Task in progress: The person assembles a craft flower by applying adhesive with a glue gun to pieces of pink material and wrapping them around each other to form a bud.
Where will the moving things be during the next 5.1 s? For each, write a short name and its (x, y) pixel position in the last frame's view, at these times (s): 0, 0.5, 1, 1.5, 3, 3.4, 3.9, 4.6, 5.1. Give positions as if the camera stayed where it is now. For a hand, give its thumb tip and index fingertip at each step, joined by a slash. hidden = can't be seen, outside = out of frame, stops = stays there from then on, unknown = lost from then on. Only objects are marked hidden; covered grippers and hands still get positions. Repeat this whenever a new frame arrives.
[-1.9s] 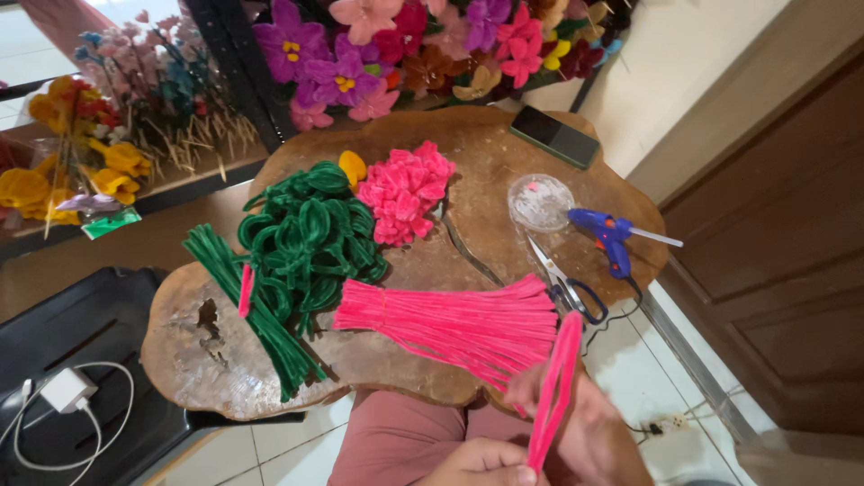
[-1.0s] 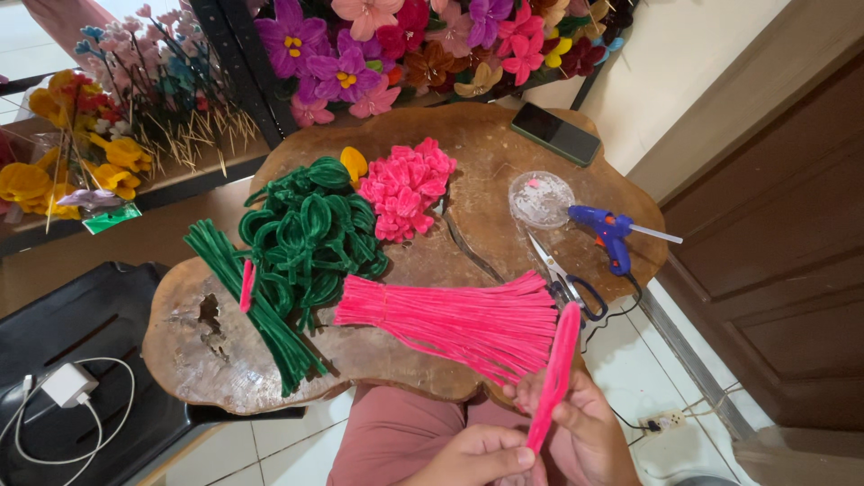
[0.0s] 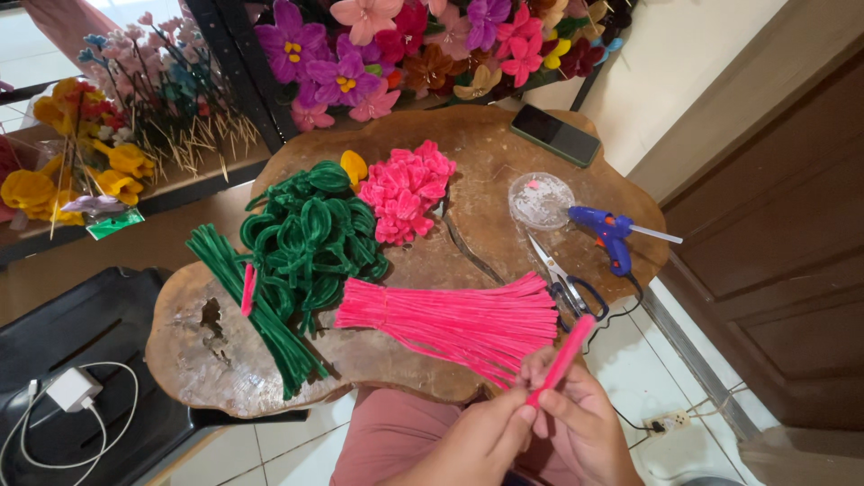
folded pink pipe cleaner piece: (547, 383) (538, 383) (542, 391) (537, 402) (532, 389) (547, 368) (511, 335) (491, 308) (529, 311)
blue hot glue gun: (606, 229) (606, 229) (606, 229) (606, 229) (606, 229) (606, 229) (606, 229) (630, 218) (685, 344)
left hand: (533, 411)/(546, 417) (528, 405)/(535, 433) (534, 419)/(542, 447) (533, 405)/(561, 417) (520, 409)/(515, 439) (522, 393)/(531, 395) (489, 328)/(502, 324) (492, 301)/(506, 306) (528, 308)/(539, 316)
right hand: (543, 392)/(536, 385) (533, 378)/(519, 370) (549, 358)/(533, 368) (551, 363)/(551, 371) (556, 360)/(543, 361) (589, 337)/(586, 334) (573, 337)/(570, 343) (632, 230)/(633, 225) (711, 363)/(692, 323)

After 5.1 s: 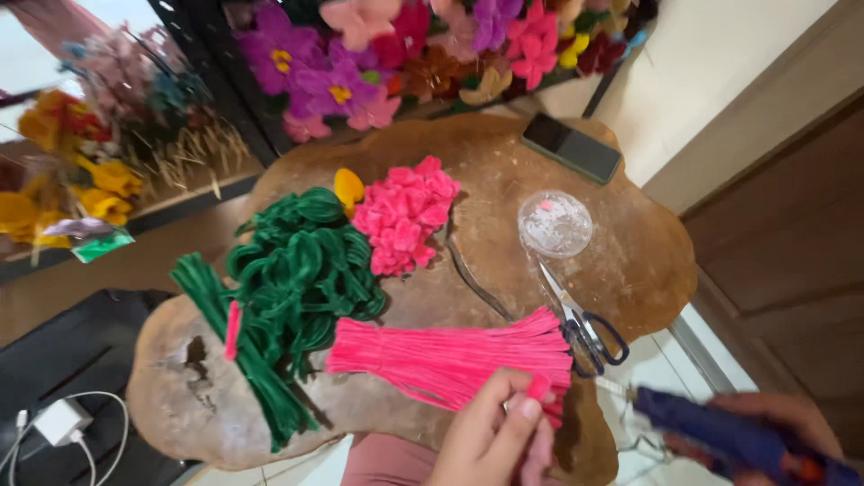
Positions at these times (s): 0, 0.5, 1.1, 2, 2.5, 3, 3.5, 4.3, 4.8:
folded pink pipe cleaner piece: (537, 402) outside outside outside outside outside (430, 463) outside outside
blue hot glue gun: (722, 435) outside (778, 478) outside outside (681, 319) (613, 284) (598, 303) (598, 303)
left hand: (536, 401)/(548, 407) outside outside outside outside (444, 450)/(449, 459) (435, 414)/(469, 411) (505, 449)/(534, 472) (515, 478)/outside
right hand: (755, 464)/(730, 405) (760, 456)/(700, 482) (786, 433)/(816, 469) outside/(799, 450) outside/(786, 451) (652, 334)/(689, 309) (601, 297)/(621, 280) (587, 480)/(582, 428) outside

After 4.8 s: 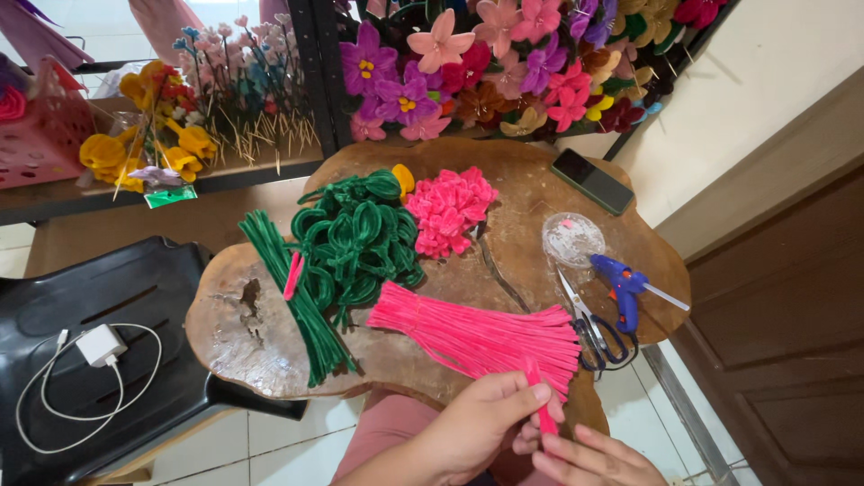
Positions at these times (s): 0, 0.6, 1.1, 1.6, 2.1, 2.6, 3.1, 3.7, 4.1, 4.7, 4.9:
folded pink pipe cleaner piece: (547, 418) (547, 432) (560, 427) (553, 403) (553, 407) (549, 404) (543, 403) (552, 408) (552, 415) (563, 440) (566, 444)
left hand: (549, 389)/(557, 415) (549, 389)/(555, 417) (558, 407)/(563, 414) (550, 407)/(574, 389) (553, 417)/(553, 421) (553, 420)/(553, 416) (548, 422)/(549, 407) (559, 460)/(569, 398) (551, 436)/(553, 427) (562, 444)/(563, 466) (569, 454)/(570, 483)
right hand: outside/(540, 458) outside/(556, 481) (569, 434)/(582, 411) (574, 427)/(572, 406) (566, 422)/(562, 410) (563, 417)/(558, 402) (557, 410)/(548, 404) (554, 417)/(578, 409) (556, 424)/(583, 400) (574, 451)/(562, 431) (571, 454)/(567, 438)

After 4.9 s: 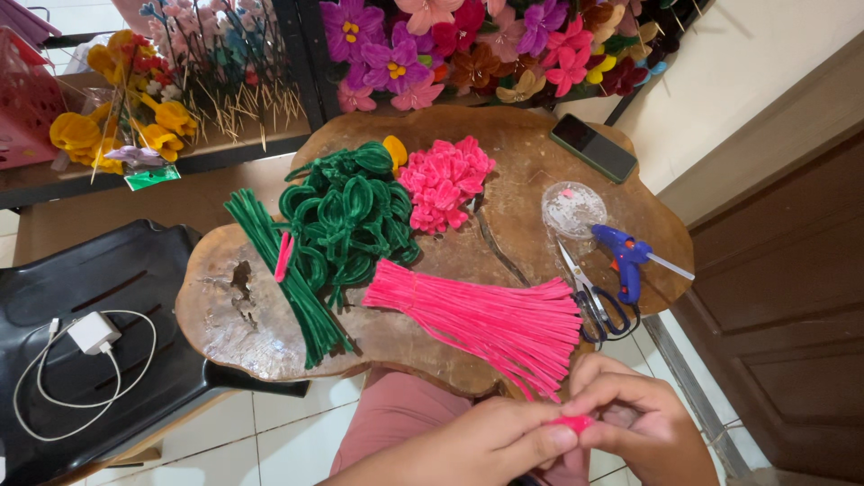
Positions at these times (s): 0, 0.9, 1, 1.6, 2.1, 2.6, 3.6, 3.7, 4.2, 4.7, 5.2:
folded pink pipe cleaner piece: (570, 424) (566, 411) (567, 410) (561, 413) (554, 401) (561, 399) (573, 418) (576, 428) (569, 429) (560, 420) (570, 454)
left hand: (574, 436)/(574, 463) (566, 425)/(559, 436) (568, 426)/(557, 428) (572, 426)/(541, 412) (561, 410)/(534, 402) (555, 412)/(536, 417) (569, 428)/(563, 457) (573, 438)/(566, 470) (565, 440)/(560, 460) (561, 432)/(542, 437) (579, 441)/(593, 429)
right hand: (574, 433)/(571, 417) (593, 430)/(578, 391) (583, 428)/(573, 392) (581, 406)/(571, 405) (561, 401)/(561, 393) (589, 404)/(580, 346) (643, 434)/(568, 385) (589, 446)/(568, 412) (601, 419)/(560, 414) (572, 409)/(559, 414) (585, 418)/(549, 394)

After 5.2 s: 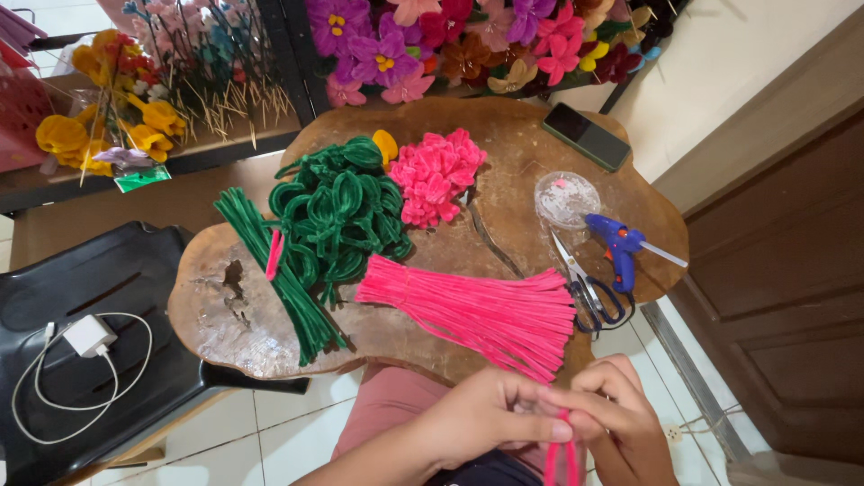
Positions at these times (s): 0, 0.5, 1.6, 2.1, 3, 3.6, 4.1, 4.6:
folded pink pipe cleaner piece: (562, 448) (583, 407) (581, 410) (574, 434) (571, 422) (578, 430) (581, 422) (570, 402)
left hand: (570, 435)/(585, 422) (563, 419)/(544, 391) (555, 419)/(526, 421) (552, 441)/(523, 436) (534, 429)/(511, 432) (542, 435)/(522, 435) (548, 431)/(525, 434) (528, 402)/(510, 423)
right hand: (575, 412)/(541, 389) (584, 410)/(578, 396) (609, 415)/(605, 395) (592, 437)/(603, 426) (581, 440)/(600, 409) (603, 442)/(612, 431) (556, 443)/(589, 382) (591, 423)/(603, 396)

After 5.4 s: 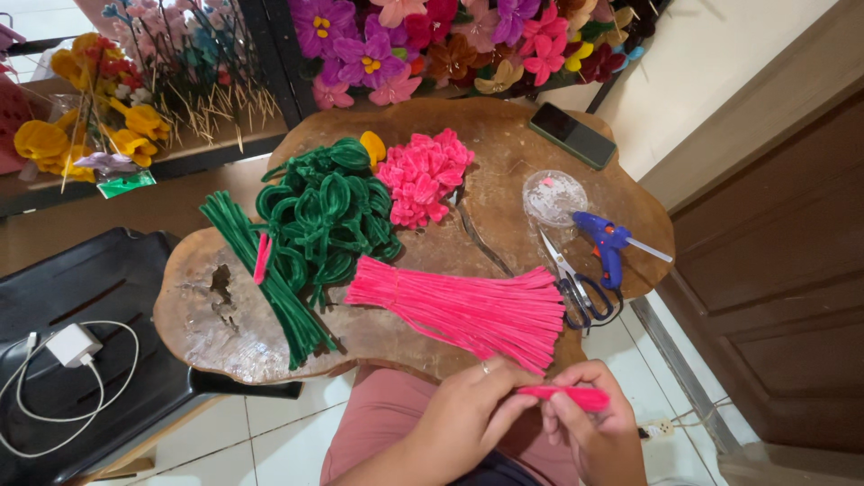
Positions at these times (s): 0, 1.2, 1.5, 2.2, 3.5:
folded pink pipe cleaner piece: (564, 396) (554, 409) (553, 405) (545, 397) (536, 404)
left hand: (534, 399)/(538, 386) (536, 414)/(531, 398) (529, 394)/(517, 412) (534, 417)/(529, 385) (497, 390)/(502, 397)
right hand: (555, 394)/(559, 387) (546, 408)/(539, 403) (534, 403)/(535, 394) (555, 396)/(549, 390) (552, 428)/(564, 387)

